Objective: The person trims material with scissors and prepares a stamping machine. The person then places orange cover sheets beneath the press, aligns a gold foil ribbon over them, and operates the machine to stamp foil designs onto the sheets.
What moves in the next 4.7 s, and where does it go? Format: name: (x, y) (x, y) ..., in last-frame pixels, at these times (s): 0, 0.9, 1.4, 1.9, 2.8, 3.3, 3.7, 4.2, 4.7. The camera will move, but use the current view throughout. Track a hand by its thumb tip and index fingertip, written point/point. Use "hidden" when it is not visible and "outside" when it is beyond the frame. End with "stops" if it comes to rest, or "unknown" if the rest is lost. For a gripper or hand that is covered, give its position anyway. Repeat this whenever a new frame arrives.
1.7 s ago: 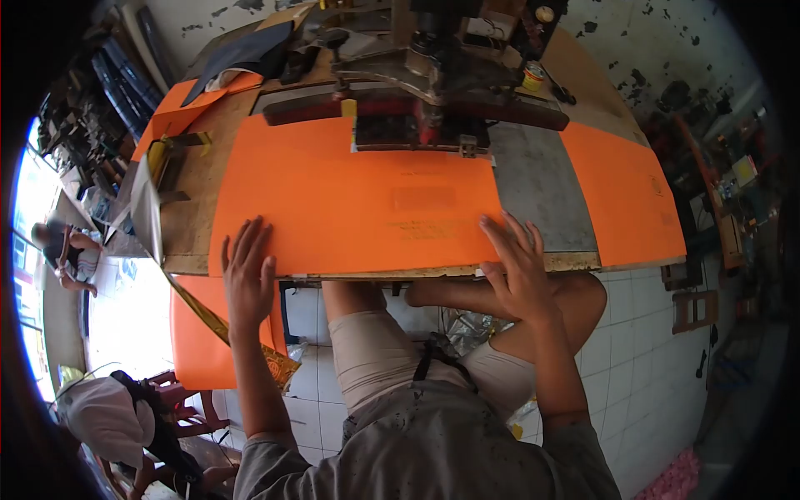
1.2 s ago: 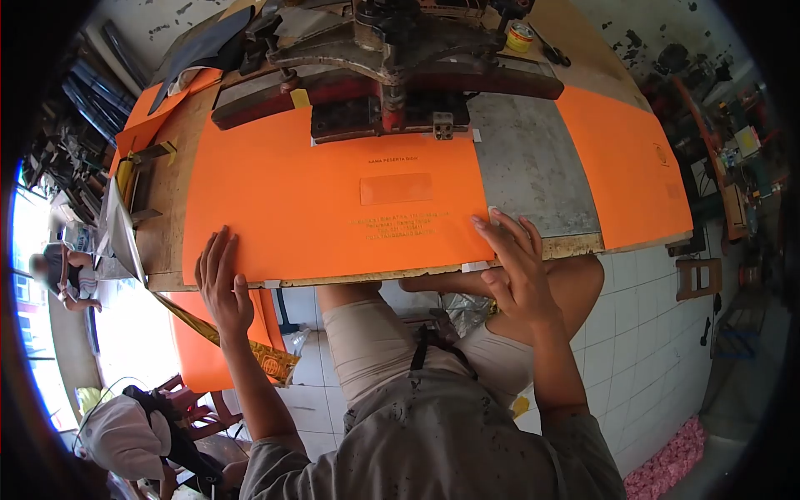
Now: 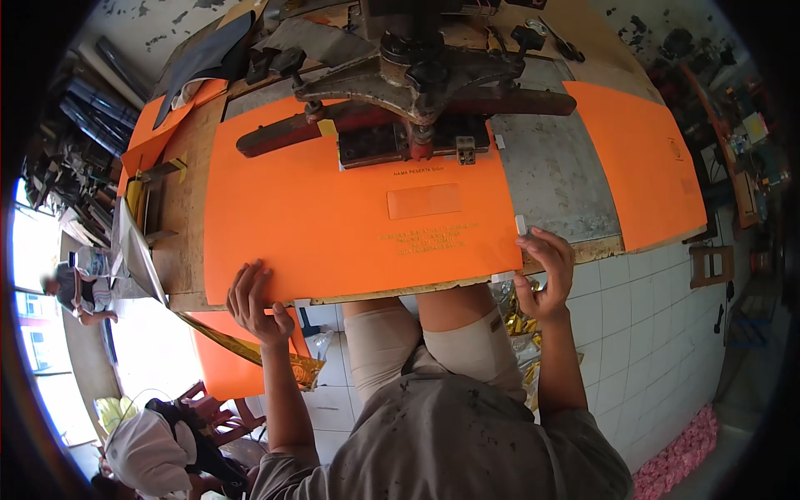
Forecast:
gold foil ribbon: (178, 314) (178, 314) (178, 314) (178, 314) (178, 314) (178, 314) (178, 314) (187, 320) (179, 349)
left hand: (274, 299)/(265, 271) (273, 295)/(265, 269) (272, 293)/(265, 270) (273, 291)/(265, 269) (273, 294)/(265, 275) (276, 296)/(265, 275) (236, 322)/(209, 301) (229, 336)/(225, 327) (177, 379)/(184, 344)
right hand: (517, 271)/(527, 244) (510, 277)/(521, 248) (510, 276)/(519, 249) (510, 278)/(521, 250) (509, 280)/(520, 251) (511, 280)/(521, 252) (520, 285)/(530, 258) (392, 362)/(392, 357) (305, 385)/(272, 364)

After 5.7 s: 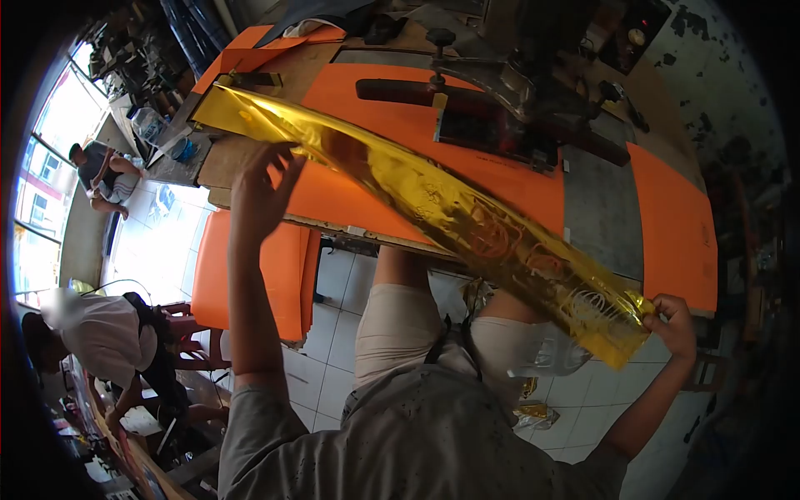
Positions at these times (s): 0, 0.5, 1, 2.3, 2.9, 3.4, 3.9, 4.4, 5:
gold foil ribbon: (431, 200) (447, 192) (466, 156) (462, 159) (424, 135) (422, 128) (422, 128) (422, 128) (468, 154)
left hand: (303, 161)/(295, 148) (329, 149)/(325, 125) (353, 119)/(350, 102) (362, 114)/(360, 103) (346, 115)/(343, 103) (372, 273)/(401, 271) (429, 301)/(437, 298) (427, 310)/(436, 305) (448, 319)/(456, 308)
right hand: (644, 318)/(650, 319) (654, 278)/(659, 286) (659, 202)/(666, 205) (657, 189)/(664, 195) (673, 182)/(680, 182) (607, 214)/(616, 202) (597, 219)/(606, 205) (582, 218)/(586, 200) (603, 236)/(603, 219)

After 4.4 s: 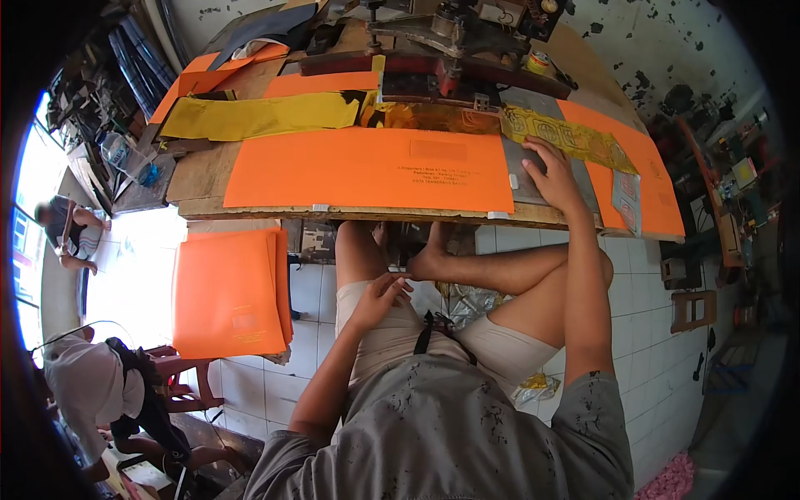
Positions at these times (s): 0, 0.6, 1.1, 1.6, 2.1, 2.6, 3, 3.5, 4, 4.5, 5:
gold foil ribbon: (406, 116) (410, 121) (419, 182) (404, 198) (404, 199) (413, 229) (279, 277) (197, 291) (207, 190) stops
left hand: (401, 280)/(409, 276) (423, 280)/(429, 271) (498, 262)/(495, 231) (486, 260)/(505, 251) (486, 257)/(504, 255) (484, 323)/(494, 289) (307, 360)/(333, 309) (147, 332)/(159, 321) (192, 281)/(167, 276) (284, 204)/(285, 183) (286, 194)/(279, 183)
right hand: (527, 161)/(527, 146) (548, 166)/(544, 153) (538, 285)/(538, 262) (517, 306)/(514, 287) (513, 305)/(513, 290) (536, 264)/(539, 238) (471, 339)/(450, 308) (513, 290)/(508, 264) (526, 214)/(532, 195) (502, 212)/(499, 189) (504, 189)/(502, 177)

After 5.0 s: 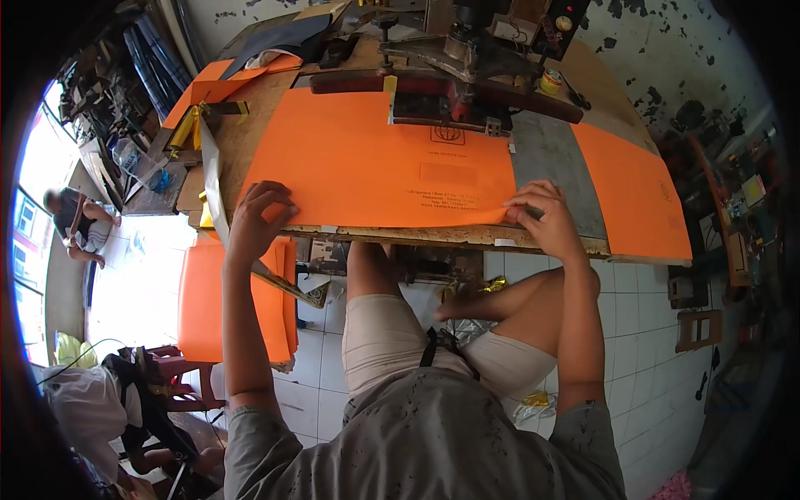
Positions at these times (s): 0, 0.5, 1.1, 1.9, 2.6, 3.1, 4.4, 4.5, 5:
orange cover sheet: (388, 160) (380, 187) (381, 202) (386, 195) (393, 183) (396, 184) (629, 198) (634, 189) (633, 191)
left hand: (295, 214)/(289, 202) (260, 255)/(269, 234) (403, 230)/(385, 184) (445, 232)/(434, 188) (450, 230)/(434, 183) (441, 226)/(431, 188) (548, 286)/(555, 254) (478, 324)/(476, 326) (288, 313)/(272, 303)
right hand: (512, 217)/(511, 204) (529, 253)/(529, 242) (504, 305)/(509, 299) (504, 312)/(515, 290) (507, 300)/(509, 274) (513, 241)/(509, 217) (666, 221)/(676, 205) (645, 222)/(654, 208) (650, 230)/(658, 217)

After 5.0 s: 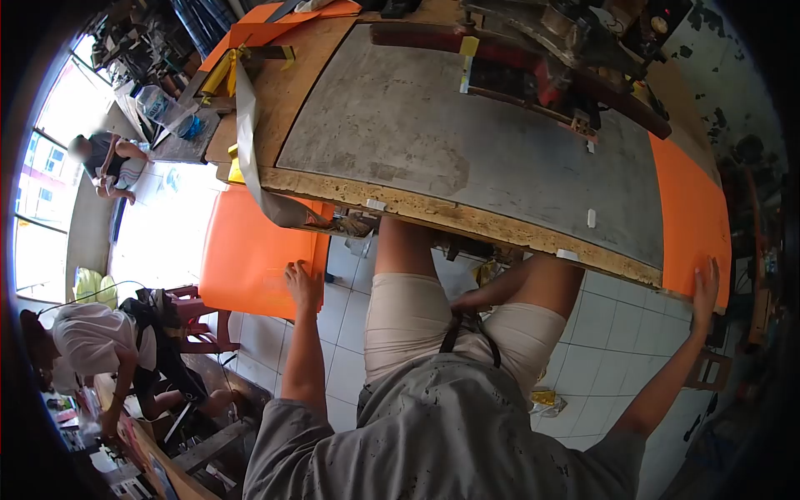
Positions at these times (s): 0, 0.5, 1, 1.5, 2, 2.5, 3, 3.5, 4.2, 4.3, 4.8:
orange cover sheet: (260, 252) (250, 254) (247, 259) (284, 291) (447, 239) (453, 175) (476, 144) stops
left hand: (316, 273)/(301, 261) (298, 268)/(293, 271) (256, 285)/(263, 291) (329, 351)/(319, 326) (266, 272)/(263, 253) (292, 109)/(282, 84) (502, 319)/(519, 286) (473, 322)/(488, 311) (392, 246)/(382, 226) (399, 213)/(387, 178) (395, 205)/(388, 172)
right hand: (700, 269)/(709, 257) (513, 321)/(517, 317) (414, 335)/(413, 321) (323, 332)/(299, 306) (605, 233)/(603, 209) (604, 173)/(615, 161) (550, 318)/(497, 306) (556, 347)/(487, 314) (564, 261)/(584, 216) (557, 262)/(578, 215) (560, 269)/(577, 224)

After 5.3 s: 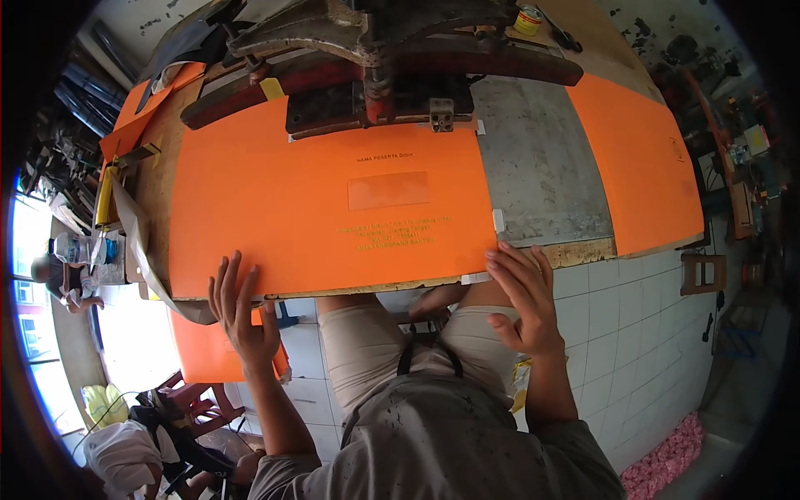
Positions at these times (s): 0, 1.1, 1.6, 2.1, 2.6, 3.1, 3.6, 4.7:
left hand: (267, 297)/(251, 264) (266, 307)/(251, 269) (268, 311)/(253, 271) (262, 308)/(248, 273) (262, 310)/(248, 281) (266, 305)/(249, 277) stops
right hand: (484, 317)/(491, 260) (487, 302)/(494, 252) (484, 301)/(493, 253) (485, 299)/(495, 250) (494, 317)/(503, 267) (483, 295)/(494, 252) stops

